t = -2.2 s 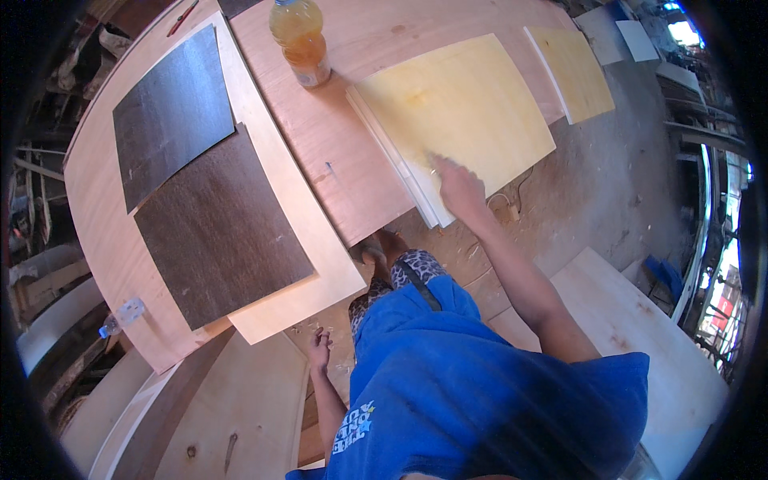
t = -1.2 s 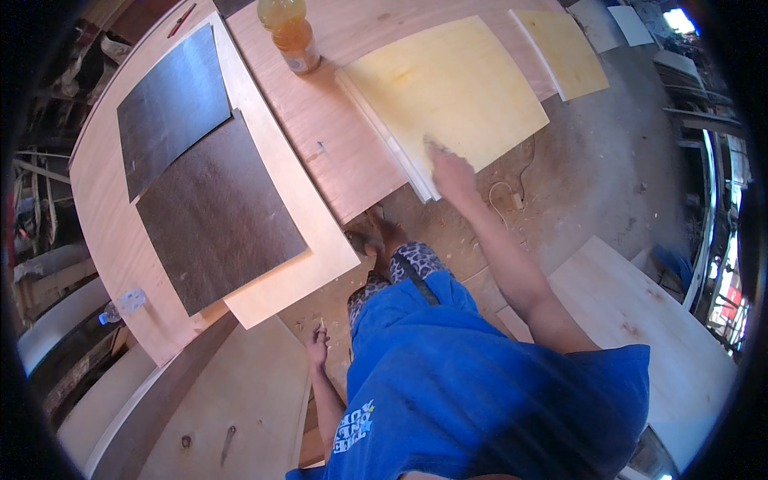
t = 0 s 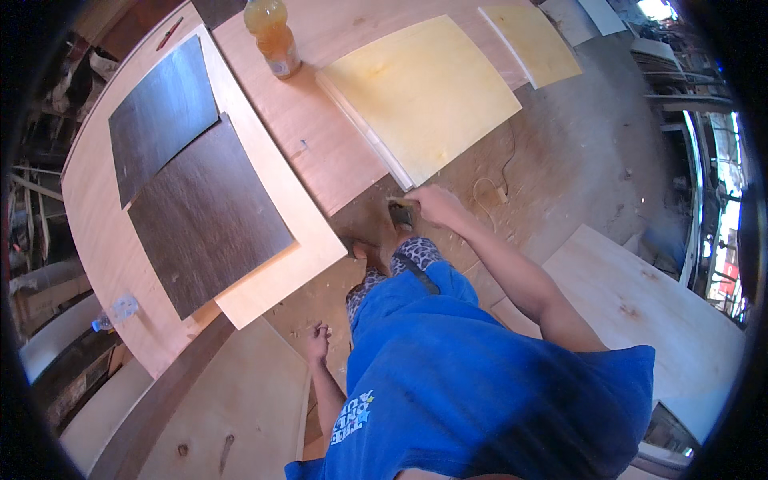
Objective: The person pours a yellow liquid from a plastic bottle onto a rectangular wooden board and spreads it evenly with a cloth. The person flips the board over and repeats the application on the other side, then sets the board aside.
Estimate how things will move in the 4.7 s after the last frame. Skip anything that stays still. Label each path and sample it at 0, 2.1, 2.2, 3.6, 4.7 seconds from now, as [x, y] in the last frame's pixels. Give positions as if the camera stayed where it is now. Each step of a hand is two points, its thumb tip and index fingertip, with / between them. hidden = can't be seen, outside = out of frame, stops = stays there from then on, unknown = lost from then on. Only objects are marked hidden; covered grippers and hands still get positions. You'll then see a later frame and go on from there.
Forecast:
flat yellow-stained spreader: [403, 202] outside outside outside outside
left hand: [324, 325]/[321, 321] [295, 36]/[236, 36] [296, 34]/[239, 33] [293, 28]/[243, 28] [346, 125]/[323, 131]
right hand: [424, 204]/[411, 193] outside outside outside [384, 26]/outside

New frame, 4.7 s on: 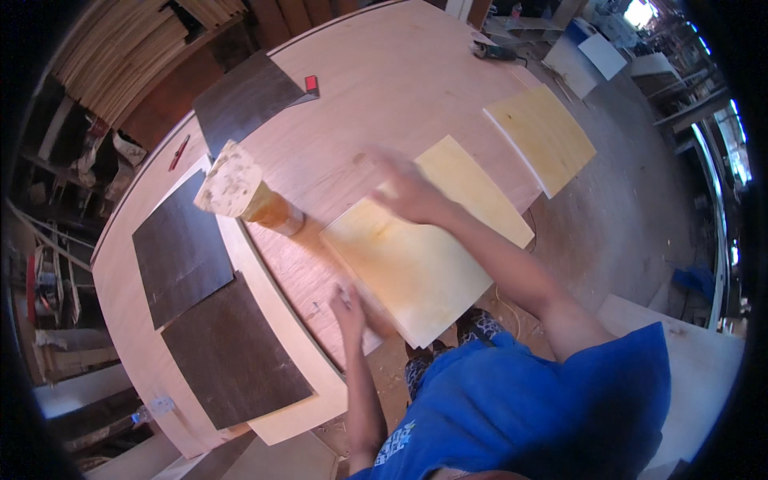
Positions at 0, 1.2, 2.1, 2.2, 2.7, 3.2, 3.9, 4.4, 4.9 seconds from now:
yellow-coated wooden board: [426, 242] [418, 99] [412, 74] [411, 79] [408, 54] [418, 35] [433, 31] stops
pale wooden board: hidden [436, 224] [436, 224] [436, 224] [436, 224] [436, 224] [436, 224] [424, 245] [425, 238]
left hand: [355, 285]/[336, 284] [347, 123]/[349, 148] [358, 100]/[336, 116] [390, 113]/[385, 125] [378, 69]/[377, 81] [382, 30]/[375, 42] [417, 78]/[406, 79] [378, 321]/[365, 328] [394, 306]/[366, 312]
right hand: [379, 192]/[378, 147] [449, 71]/[458, 84] [466, 76]/[462, 85] [465, 77]/[461, 85] [439, 72]/[438, 78] [426, 65]/[430, 67] [429, 76]/[433, 74] [485, 212]/[482, 200] [481, 212]/[481, 189]

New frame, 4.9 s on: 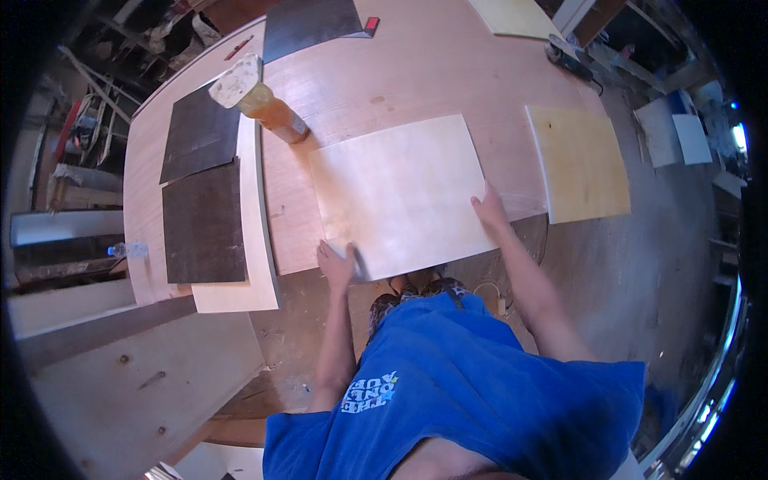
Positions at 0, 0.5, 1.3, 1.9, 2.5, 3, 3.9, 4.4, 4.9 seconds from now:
plastic bottle of yellow liquid: [271, 112] [271, 112] [271, 112] [271, 112] [304, 121] [284, 171] [329, 125] [355, 114] [366, 113]
flat yellow-stained spreader: [236, 80] [236, 80] [236, 80] [236, 80] [324, 79] [558, 184] [518, 167] [469, 126] [451, 112]
left hand: [349, 245]/[324, 240] [318, 274]/[289, 269] [353, 193]/[328, 172] [278, 155]/[237, 149] [314, 140]/[293, 104] [297, 176]/[307, 145] [342, 136]/[357, 100] [360, 128]/[370, 87] [370, 131]/[373, 88]
right hand: [470, 199]/[482, 177] [490, 220]/[505, 202] [484, 189]/[505, 175] [485, 288]/[494, 283] [336, 99]/[341, 68] [580, 196]/[564, 181] [527, 171]/[519, 158] [478, 133]/[475, 116] [462, 128]/[453, 105]

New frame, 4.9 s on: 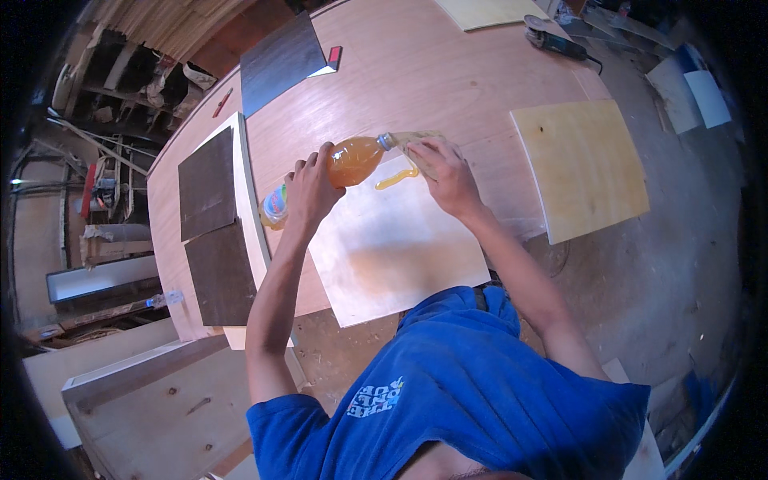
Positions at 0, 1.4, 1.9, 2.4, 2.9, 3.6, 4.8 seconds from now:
plastic bottle of yellow liquid: [326, 175] [277, 152] [280, 151] [290, 163] stops
flat yellow-stained spreader: [418, 149] [421, 183] [424, 175] [428, 167] [436, 178] [438, 196] [464, 185]
left hand: [338, 189]/[330, 145] [296, 152]/[277, 143] [300, 159]/[268, 153] [343, 312]/[312, 321] [453, 373]/[433, 376] [471, 366]/[462, 367] [482, 364]/[475, 362]
right hand: [428, 169]/[413, 146] [425, 197]/[417, 185] [441, 187]/[425, 184] [438, 175]/[431, 177] [453, 180]/[437, 188] [453, 194]/[439, 201] [479, 186]/[462, 201]

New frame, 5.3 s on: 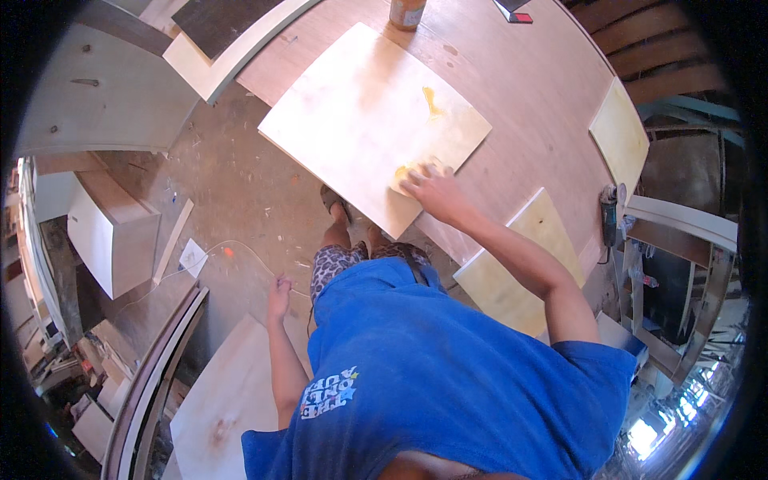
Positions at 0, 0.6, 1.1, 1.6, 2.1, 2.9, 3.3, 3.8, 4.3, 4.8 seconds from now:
flat yellow-stained spreader: [416, 178] [415, 185] [458, 210] [403, 185] [405, 200] [423, 214] [459, 135] [465, 126] stops
left hand: [288, 281]/[283, 275] [283, 289]/[281, 283] [270, 301]/[267, 296] [257, 288]/[254, 282] [253, 288]/[251, 284] [248, 193]/[247, 180] [295, 117]/[291, 86] [292, 124]/[290, 89] stops
right hand: [419, 191]/[405, 182] [422, 203]/[403, 191] [456, 221]/[440, 212] [412, 200]/[398, 192] [414, 214]/[404, 200] [418, 227]/[425, 207] [447, 148]/[459, 128] [450, 132]/[458, 113] stops

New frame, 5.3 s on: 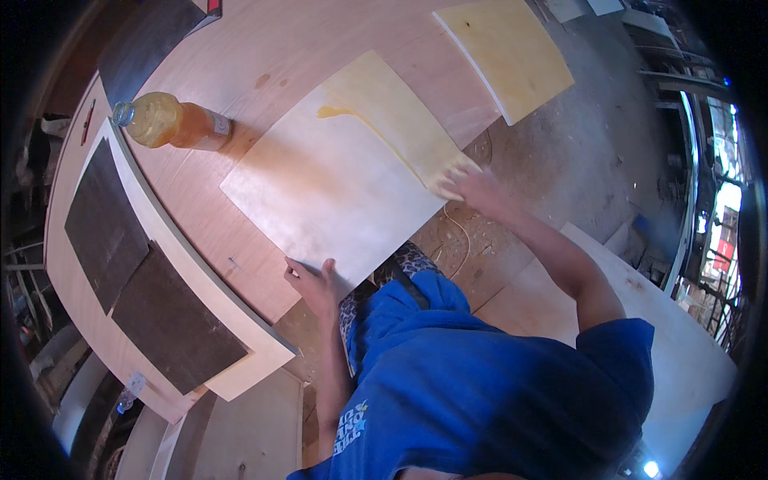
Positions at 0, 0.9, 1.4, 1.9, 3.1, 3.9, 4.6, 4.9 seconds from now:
flat yellow-stained spreader: [456, 178] [339, 102] [341, 107] [358, 116] [315, 121] [329, 122] [327, 113] [331, 114]
left hand: [329, 261]/[285, 258] [309, 256]/[266, 231] [310, 258]/[268, 233] [306, 257]/[266, 230] [282, 234]/[245, 192] stops
right hand: [466, 191]/[443, 184] [343, 115]/[322, 104] [349, 125]/[327, 111] [361, 135]/[347, 120] [321, 137]/[299, 124] [334, 138]/[311, 124] [334, 127]/[312, 116] [336, 131]/[316, 119]

